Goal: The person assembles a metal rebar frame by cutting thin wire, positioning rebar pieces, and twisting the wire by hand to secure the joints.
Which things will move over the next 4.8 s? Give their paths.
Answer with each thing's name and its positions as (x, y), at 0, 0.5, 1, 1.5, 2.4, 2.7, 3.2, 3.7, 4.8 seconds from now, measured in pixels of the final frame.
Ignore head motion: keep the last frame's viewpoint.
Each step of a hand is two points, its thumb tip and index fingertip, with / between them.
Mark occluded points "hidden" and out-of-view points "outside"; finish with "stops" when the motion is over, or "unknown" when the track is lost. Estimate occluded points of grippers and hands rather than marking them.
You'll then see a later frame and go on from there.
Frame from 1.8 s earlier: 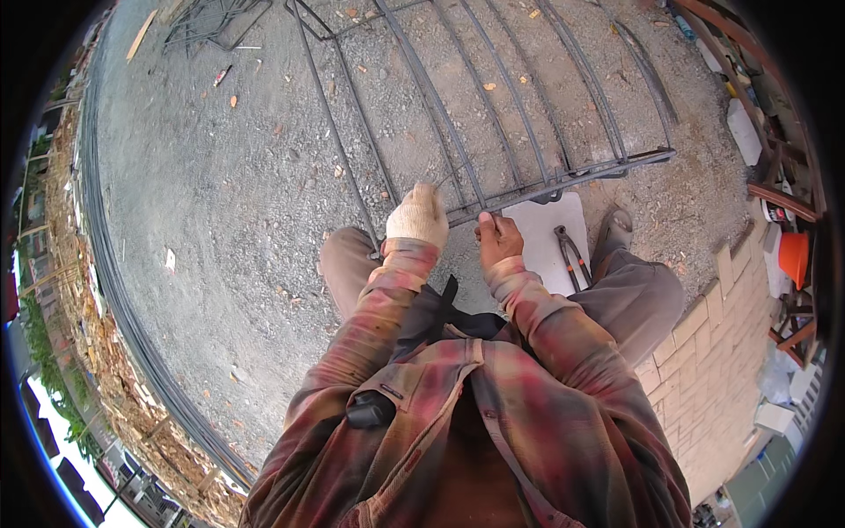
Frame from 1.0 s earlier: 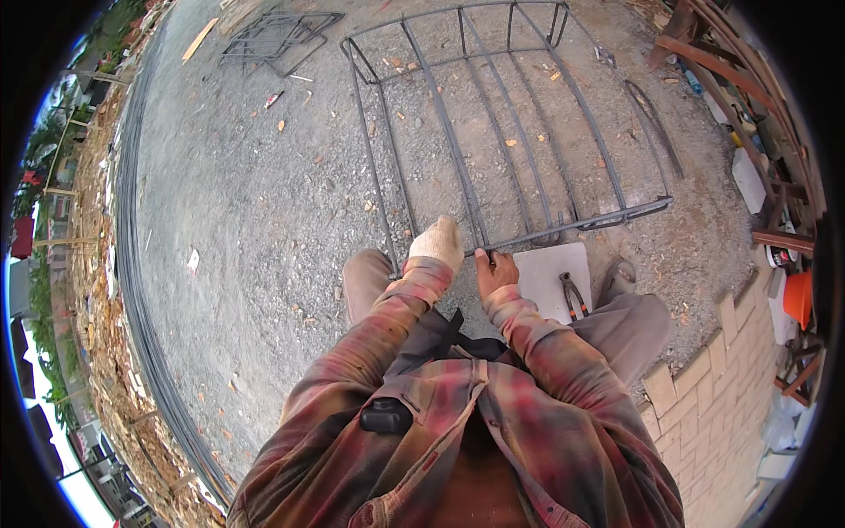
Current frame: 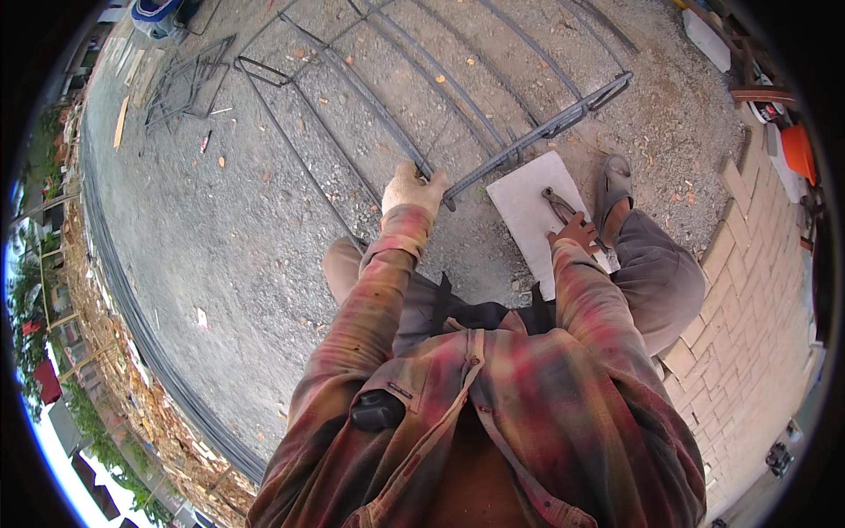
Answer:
black pincers with orange bands: (572, 219) (532, 232) (500, 235) (528, 239) stops
left hand: (440, 175)/(415, 179) (438, 178)/(417, 182) (438, 174)/(417, 178) (448, 170)/(427, 167) (433, 184)/(439, 180) (438, 191)/(444, 184) (431, 190)/(442, 187) (447, 181)/(433, 190) (437, 177)/(426, 189)
right hand: (557, 232)/(586, 215) (523, 226)/(523, 228) (496, 247)/(492, 244) (465, 136)/(456, 120) (471, 154)/(464, 153) (483, 161)/(483, 155) (462, 191)/(469, 194) (442, 211)/(448, 204) (450, 227)/(453, 223)

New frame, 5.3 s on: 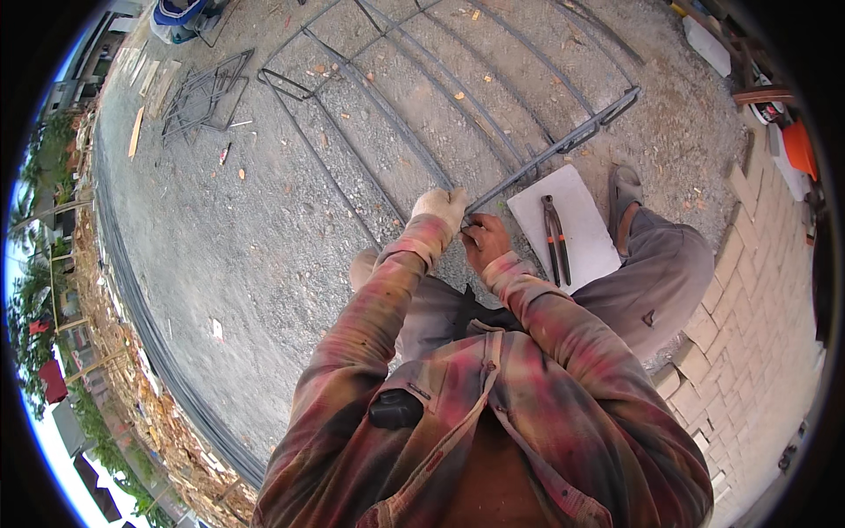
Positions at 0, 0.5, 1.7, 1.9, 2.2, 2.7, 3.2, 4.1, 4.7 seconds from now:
left hand: (460, 190)/(450, 205) (458, 188)/(444, 202) (470, 187)/(457, 201) (462, 187)/(449, 202) (461, 188)/(447, 199) (453, 189)/(444, 195) (457, 201)/(441, 199) (443, 194)/(463, 202) (473, 193)/(481, 196)
right hand: (467, 235)/(468, 230) (459, 221)/(466, 216) (475, 213)/(472, 209) (471, 205)/(466, 199) (473, 211)/(470, 220) (459, 206)/(459, 201) (466, 206)/(467, 197) (485, 201)/(476, 193) (479, 202)/(482, 210)

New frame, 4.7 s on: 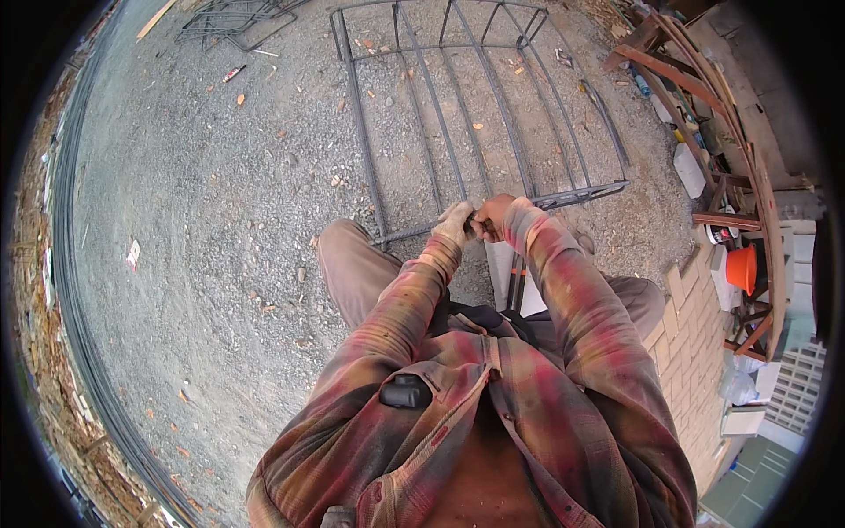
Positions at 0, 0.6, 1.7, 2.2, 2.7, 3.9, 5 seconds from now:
black pincers with orange bands: (516, 277) (516, 277) (526, 273) (529, 222) (522, 227) (502, 260) (532, 222)
left hand: (468, 206)/(472, 212) (408, 198)/(412, 194) (467, 211)/(466, 213) (477, 202)/(480, 211) (486, 203)/(490, 212) (478, 195)/(484, 206) (476, 204)/(478, 210)
right hand: (474, 215)/(472, 223) (408, 219)/(412, 213) (519, 283)/(514, 286) (558, 240)/(553, 218) (554, 246)/(554, 219) (504, 295)/(500, 283) (561, 227)/(551, 211)

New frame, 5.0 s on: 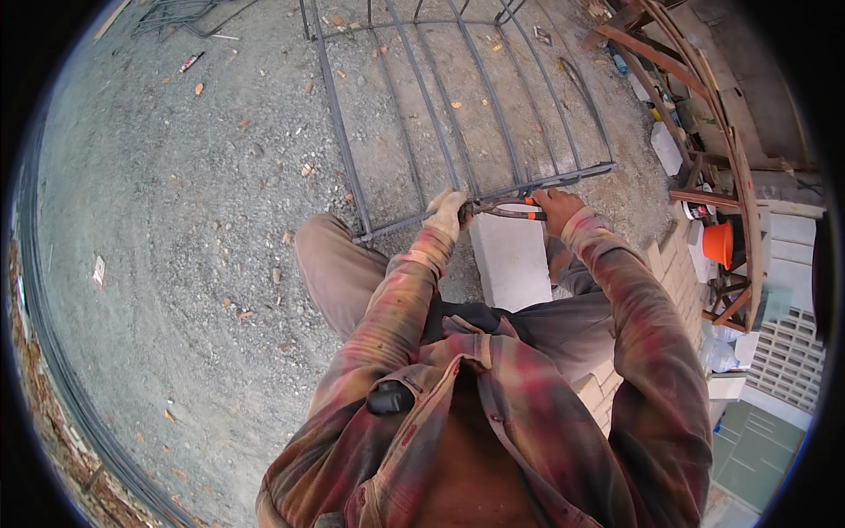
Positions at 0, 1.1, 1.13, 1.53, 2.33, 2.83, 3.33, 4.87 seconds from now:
black pincers with orange bands: (522, 209) (497, 250) (491, 254) (480, 262) (520, 222) (477, 266) (484, 259) (492, 263)
left hand: (461, 191)/(463, 196) (455, 187)/(456, 192) (457, 189)/(459, 194) (455, 192)/(459, 196) (461, 191)/(461, 196) (455, 231)/(457, 232) (500, 231)/(499, 256) (498, 233)/(497, 252)
right hand: (550, 213)/(539, 196) (513, 277)/(520, 252) (503, 282)/(506, 263) (478, 278)/(466, 288) (547, 245)/(541, 217) (478, 300)/(472, 292) (483, 317)/(502, 293) (487, 297)/(483, 305)

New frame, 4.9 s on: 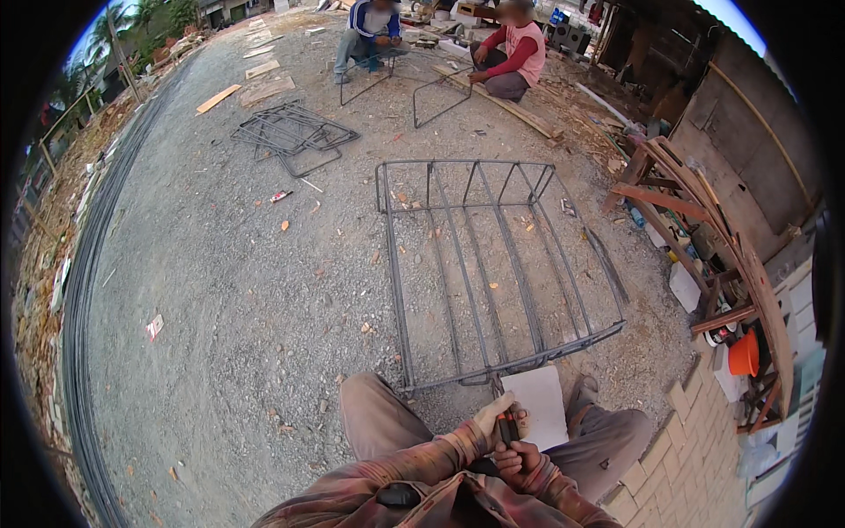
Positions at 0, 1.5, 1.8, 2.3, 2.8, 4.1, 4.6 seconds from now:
black pincers with orange bands: (506, 420) (518, 408) (502, 418) (641, 330) (612, 361) stops
looped bundle of tie wire: hidden hidden hidden hidden hidden (604, 253) (657, 271)
left hand: (512, 396)/(511, 411) (471, 406)/(471, 401) (468, 367)/(467, 362) (472, 381)/(456, 374) (444, 373)/(437, 372) (527, 334)/(516, 318) (611, 226)/(599, 222)
right hand: (500, 447)/(496, 454) (519, 461)/(517, 454) (500, 450)/(507, 447) (624, 376)/(622, 379) (591, 388)/(597, 394) (599, 290)/(604, 287) (647, 321)/(652, 318)

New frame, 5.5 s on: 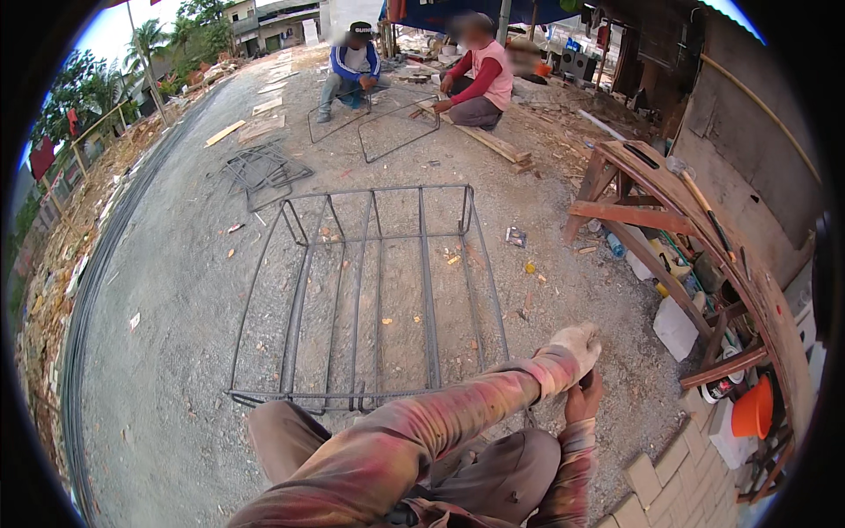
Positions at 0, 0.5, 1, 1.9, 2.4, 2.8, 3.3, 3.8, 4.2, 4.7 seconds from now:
looped bundle of tie wire: (554, 389) (553, 393) (557, 383) (565, 360) (647, 315) (590, 376) (583, 379) stops
single strand of thin wire: hidden hidden hidden (476, 193) (364, 162) (339, 203) (334, 188) (322, 180) (436, 262) (456, 286)
left hand: (596, 340)/(590, 328) (610, 334)/(596, 340) (599, 339)/(596, 328) (458, 165)/(467, 171) (326, 143)/(352, 139) (310, 191)/(323, 183) (299, 182)/(315, 173) (271, 188)/(283, 163) (406, 270)/(411, 246) (442, 308)/(451, 262)
right hand: (571, 374)/(577, 362) (589, 357)/(584, 353) (591, 345)/(588, 336) (592, 315)/(589, 324) (653, 300)/(651, 301) (559, 391)/(563, 391) (611, 341)/(612, 343) (645, 228)/(632, 229) (455, 265)/(449, 267) (453, 289)/(447, 295)

